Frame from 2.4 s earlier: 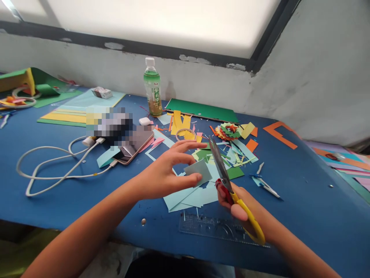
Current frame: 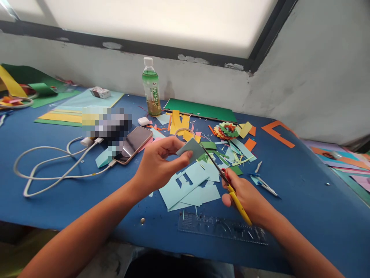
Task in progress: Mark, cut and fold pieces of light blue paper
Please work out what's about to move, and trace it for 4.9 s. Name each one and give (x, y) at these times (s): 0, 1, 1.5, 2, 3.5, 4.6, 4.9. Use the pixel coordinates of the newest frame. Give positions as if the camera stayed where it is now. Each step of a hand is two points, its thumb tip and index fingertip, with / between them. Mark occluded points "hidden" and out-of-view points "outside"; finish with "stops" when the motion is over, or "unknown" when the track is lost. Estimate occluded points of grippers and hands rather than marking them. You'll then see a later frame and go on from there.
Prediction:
scissors with red and yellow handles: (226, 181) (226, 182) (226, 183) (224, 181) (215, 172) stops
small light blue paper piece: (191, 151) (192, 151) (192, 151) (192, 151) (201, 161) (265, 164) (259, 164)
left hand: (191, 153)/(187, 159) (191, 154)/(188, 159) (191, 153)/(187, 159) (190, 153)/(188, 159) (202, 162)/(195, 169) (198, 176)/(200, 178) (198, 176)/(200, 178)
right hand: (225, 194)/(227, 187) (221, 190)/(228, 188) (222, 190)/(228, 189) (223, 190)/(226, 186) (220, 172)/(218, 164) (268, 160)/(265, 159) (262, 161)/(261, 161)

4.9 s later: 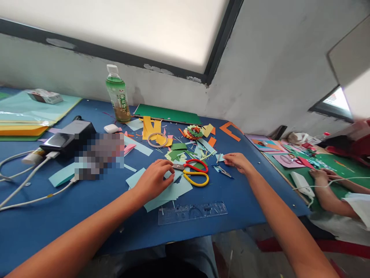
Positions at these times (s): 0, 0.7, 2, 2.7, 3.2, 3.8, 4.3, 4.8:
scissors with red and yellow handles: (188, 169) (188, 169) (206, 157) (223, 163) (224, 160) (214, 169) (194, 183) (198, 178)
light blue paper with a squarish end: (163, 193) (163, 193) (165, 182) (195, 167) (197, 168) (174, 149) (163, 146) (180, 163)
left hand: (173, 175)/(174, 176) (162, 172)/(153, 169) (174, 172)/(170, 172) (195, 165)/(194, 165) (196, 170)/(194, 172) (175, 148)/(172, 153) (164, 144)/(162, 142) (185, 161)/(182, 158)
right hand: (221, 155)/(221, 155) (205, 172)/(204, 169) (194, 170)/(201, 164) (203, 170)/(213, 168) (204, 170)/(212, 168) (235, 180)/(205, 184) (210, 196)/(187, 199) (199, 184)/(187, 185)

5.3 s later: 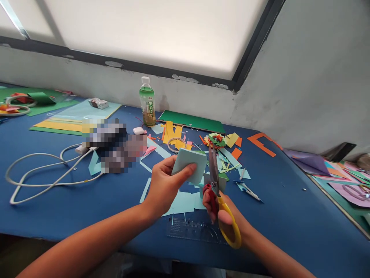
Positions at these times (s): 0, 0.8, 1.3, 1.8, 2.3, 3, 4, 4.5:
scissors with red and yellow handles: (216, 190) (220, 191) (220, 195) (221, 198) (222, 202) (221, 200) (219, 200) (216, 200)
left hand: (197, 165)/(195, 161) (193, 167)/(188, 176) (191, 167)/(187, 173) (192, 169)/(188, 173) (193, 171)/(189, 175) (190, 171)/(188, 175) stops
right hand: (212, 193)/(207, 203) (205, 200)/(222, 194) (208, 207)/(216, 200) unknown

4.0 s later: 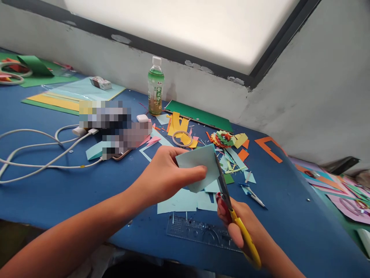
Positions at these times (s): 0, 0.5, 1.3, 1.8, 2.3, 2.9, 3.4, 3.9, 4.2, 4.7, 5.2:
scissors with red and yellow handles: (228, 203) (225, 204) (225, 202) (227, 197) (256, 188) (245, 190) (263, 186) (250, 193) (251, 188) (223, 198) (225, 200)
light blue paper with a squarish end: (198, 167) (198, 167) (201, 172) (205, 179) (211, 196) (210, 211) (217, 197) (214, 208) (213, 187) (201, 155) (203, 161)
left hand: (204, 171)/(199, 176) (204, 171)/(199, 174) (208, 176)/(205, 180) (208, 184)/(203, 190) (213, 202)/(203, 205) (215, 212)/(211, 208) (222, 192)/(213, 186) (219, 216)/(224, 221) (220, 192)/(223, 194) (210, 166)/(212, 155) (207, 175)/(210, 172)
right hand: (218, 207)/(225, 218) (214, 211)/(221, 215) (216, 211)/(220, 217) (216, 204)/(220, 212) (226, 202)/(231, 199) (220, 208)/(229, 201) (226, 195)/(237, 195) (223, 206)/(234, 202) (249, 205)/(233, 201) (211, 211)/(214, 204) (211, 209)/(215, 204)

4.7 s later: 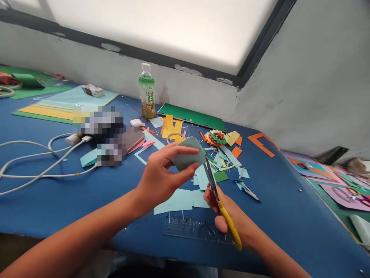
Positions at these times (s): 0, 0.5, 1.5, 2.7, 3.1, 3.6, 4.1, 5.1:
scissors with red and yellow handles: (216, 195) (218, 197) (219, 195) (216, 194) (217, 194) (217, 194) (218, 194) (246, 179)
light blue paper with a squarish end: (188, 154) (191, 160) (189, 159) (190, 159) (191, 164) (192, 164) (192, 166) (206, 184)
left hand: (198, 164)/(199, 154) (196, 173)/(198, 170) (194, 172)/(195, 170) (197, 172)/(200, 170) (200, 176)/(202, 173) (200, 176)/(202, 173) (200, 178)/(204, 176) (210, 192)/(215, 190)
right hand: (204, 208)/(207, 201) (205, 206)/(209, 201) (210, 205)/(214, 204) (209, 204)/(213, 205) (210, 201)/(212, 205) (210, 203)/(211, 204) (209, 201)/(211, 205) (229, 189)/(227, 191)

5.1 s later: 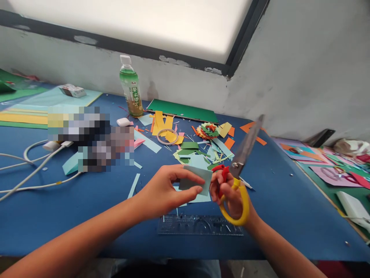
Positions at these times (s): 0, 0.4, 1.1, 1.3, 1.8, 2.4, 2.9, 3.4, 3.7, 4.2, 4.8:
scissors with red and yellow handles: (236, 171) (210, 186) (208, 189) (208, 190) (208, 191) (210, 191) (209, 190) stops
light blue paper with a squarish end: (195, 181) (179, 157) stops
left hand: (200, 189)/(205, 187) (184, 164)/(187, 156) (184, 165)/(186, 156) (186, 166)/(188, 158) (186, 165)/(188, 157) (186, 166)/(188, 160) stops
right hand: (219, 184)/(219, 185) (197, 208)/(200, 191) (197, 208)/(198, 192) (195, 206)/(198, 193) (195, 200)/(198, 192) (195, 206)/(199, 193) (195, 201)/(205, 199) (199, 202)/(204, 201) (201, 199)/(203, 200) stops

